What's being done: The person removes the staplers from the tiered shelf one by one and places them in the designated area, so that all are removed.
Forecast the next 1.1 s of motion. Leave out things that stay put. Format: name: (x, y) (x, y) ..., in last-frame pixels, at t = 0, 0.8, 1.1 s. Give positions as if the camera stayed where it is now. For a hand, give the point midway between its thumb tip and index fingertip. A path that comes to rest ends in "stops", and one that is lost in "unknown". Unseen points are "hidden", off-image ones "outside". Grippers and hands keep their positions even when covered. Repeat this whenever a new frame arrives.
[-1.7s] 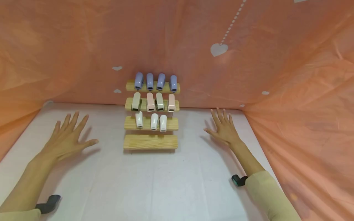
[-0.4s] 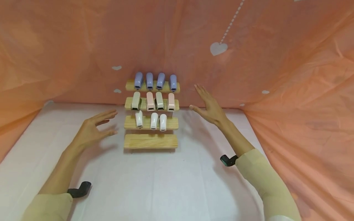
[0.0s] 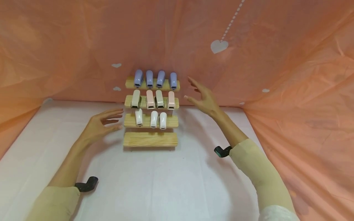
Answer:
left hand: (120, 119) (127, 121) (127, 121)
right hand: (184, 87) (173, 80) (170, 79)

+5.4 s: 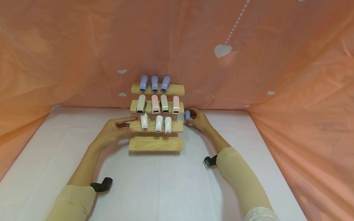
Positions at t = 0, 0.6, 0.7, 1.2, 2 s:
right hand: (184, 115) (188, 107) (188, 106) (189, 96) (177, 85)

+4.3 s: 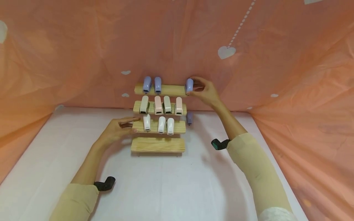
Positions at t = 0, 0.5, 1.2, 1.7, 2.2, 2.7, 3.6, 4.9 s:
lavender mini stapler: (189, 86) (196, 92) (198, 104) (198, 110) (196, 118) stops
right hand: (186, 86) (193, 93) (196, 105) (196, 111) (194, 118) (193, 118) (197, 109) (182, 86)

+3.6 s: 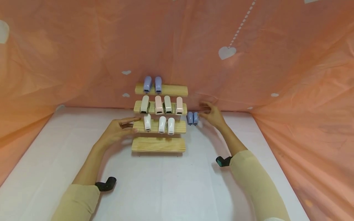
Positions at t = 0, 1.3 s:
right hand: (197, 108) (183, 86)

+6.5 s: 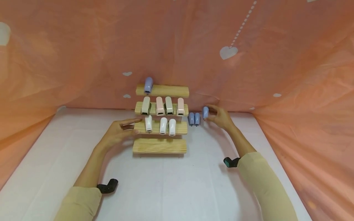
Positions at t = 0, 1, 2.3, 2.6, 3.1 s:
lavender mini stapler: (206, 113) (203, 119) stops
right hand: (203, 112) (200, 119) (198, 100) (195, 94) (182, 87)

